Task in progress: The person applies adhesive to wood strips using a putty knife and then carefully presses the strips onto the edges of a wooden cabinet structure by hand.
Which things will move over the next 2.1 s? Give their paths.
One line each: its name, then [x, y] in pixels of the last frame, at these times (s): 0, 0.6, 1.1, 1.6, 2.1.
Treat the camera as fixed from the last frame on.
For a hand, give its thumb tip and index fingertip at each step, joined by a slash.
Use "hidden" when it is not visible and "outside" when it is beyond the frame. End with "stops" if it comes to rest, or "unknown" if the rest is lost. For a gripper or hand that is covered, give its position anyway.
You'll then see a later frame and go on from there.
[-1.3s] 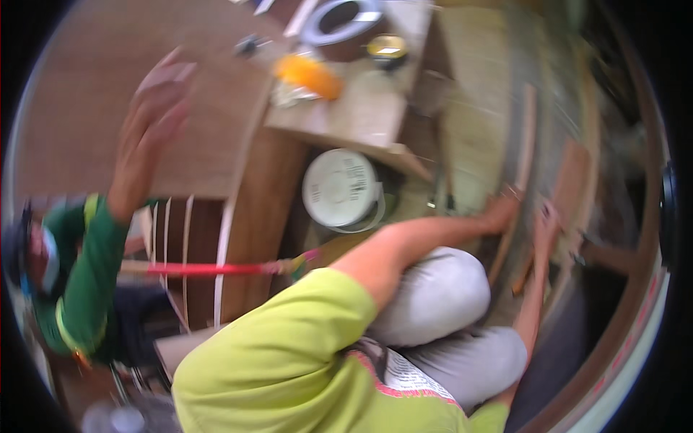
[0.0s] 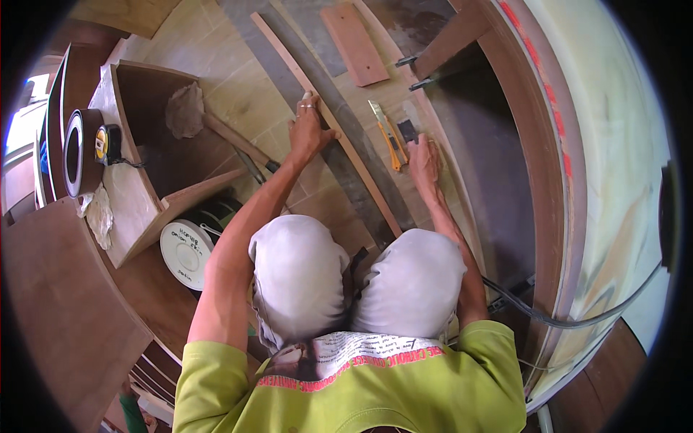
putty knife with dark blade: [409, 133] [315, 74] [314, 80] [305, 73] [297, 67]
right hand: [411, 144]/[418, 139] [321, 78]/[323, 75] [321, 91]/[321, 91] [370, 153]/[369, 149] [298, 68]/[306, 79]

